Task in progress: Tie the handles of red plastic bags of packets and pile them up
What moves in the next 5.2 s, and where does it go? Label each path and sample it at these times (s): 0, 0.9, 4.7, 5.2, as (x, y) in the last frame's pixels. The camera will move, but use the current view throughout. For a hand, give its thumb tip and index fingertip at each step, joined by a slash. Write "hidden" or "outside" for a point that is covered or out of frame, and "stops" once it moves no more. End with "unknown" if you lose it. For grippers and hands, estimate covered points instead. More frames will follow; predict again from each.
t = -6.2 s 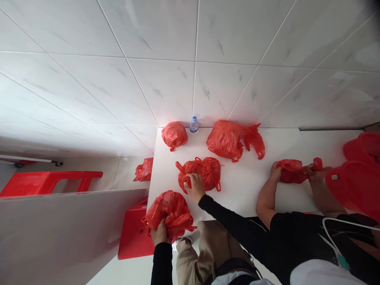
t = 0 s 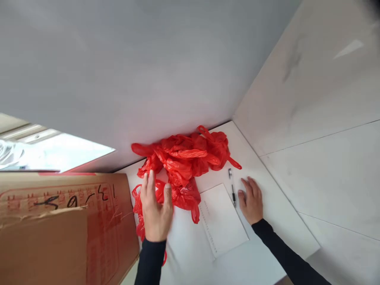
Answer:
right hand: (242, 192)/(242, 179) (264, 252)/(258, 232) unknown

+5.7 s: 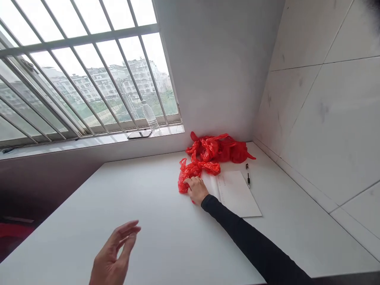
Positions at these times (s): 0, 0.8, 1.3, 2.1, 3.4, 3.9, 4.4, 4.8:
red plastic bag of packets: (189, 177) (196, 212) (193, 209) (195, 202) (195, 204) (190, 212) (188, 207) (194, 218)
left hand: (135, 228)/(135, 222) (190, 212)/(186, 215) (186, 208)/(186, 211) (173, 193)/(174, 193) (174, 196)/(171, 190) (176, 192)/(175, 203) (173, 195)/(176, 199) (176, 218)/(175, 219)
right hand: (189, 189)/(183, 183) (197, 198)/(197, 199) (193, 203)/(189, 199) (213, 185)/(213, 185) (201, 191)/(201, 183) (199, 212)/(199, 203) (197, 213)/(196, 207) (210, 208)/(208, 203)

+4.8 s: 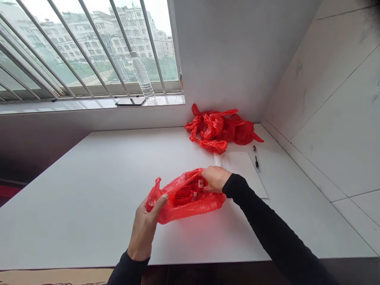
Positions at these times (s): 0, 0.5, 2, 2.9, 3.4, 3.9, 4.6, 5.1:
left hand: (168, 197)/(166, 198) (169, 203)/(165, 198) (175, 204)/(174, 195) (166, 199)/(164, 191) (167, 199)/(164, 190) (166, 199)/(163, 189) stops
right hand: (206, 188)/(204, 183) (203, 182)/(204, 179) (199, 195)/(196, 194) (185, 188)/(184, 188) (187, 188)/(182, 187) (186, 190)/(183, 184) (193, 182)/(191, 180) (185, 188)/(180, 179)

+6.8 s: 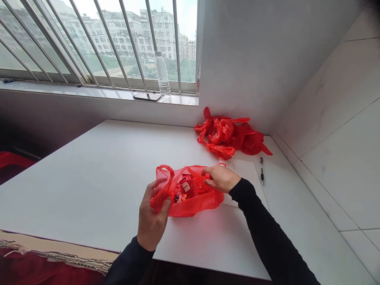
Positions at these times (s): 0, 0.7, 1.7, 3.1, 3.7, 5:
red plastic bag of packets: (189, 192) (190, 193) (191, 191) (192, 193) (193, 192) (198, 197)
small red packet: hidden hidden hidden (188, 180) (192, 188) (187, 190)
left hand: (170, 194)/(166, 182) (171, 196)/(167, 182) (174, 196)/(170, 182) (172, 196)/(169, 183) (173, 196)/(169, 182) (185, 197)/(184, 188)
right hand: (206, 181)/(202, 176) (205, 185)/(205, 176) (210, 184)/(209, 181) (193, 179)/(186, 177) (200, 181)/(192, 179) (192, 183)/(190, 181)

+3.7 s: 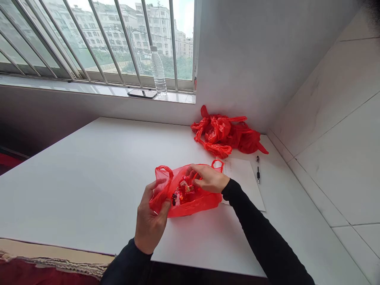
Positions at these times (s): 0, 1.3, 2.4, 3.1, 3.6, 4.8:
small red packet with a pale label: hidden hidden (184, 196) (188, 188) (189, 192) (192, 195)
left hand: (169, 196)/(164, 182) (181, 197)/(180, 188) (174, 195)/(176, 188) (177, 195)/(180, 190) (176, 194)/(178, 188) (172, 195)/(173, 189)
right hand: (196, 181)/(189, 178) (189, 182)/(186, 181) (185, 201)/(183, 195) (182, 178)/(185, 185) (183, 178)/(195, 186) (207, 178)/(200, 178)

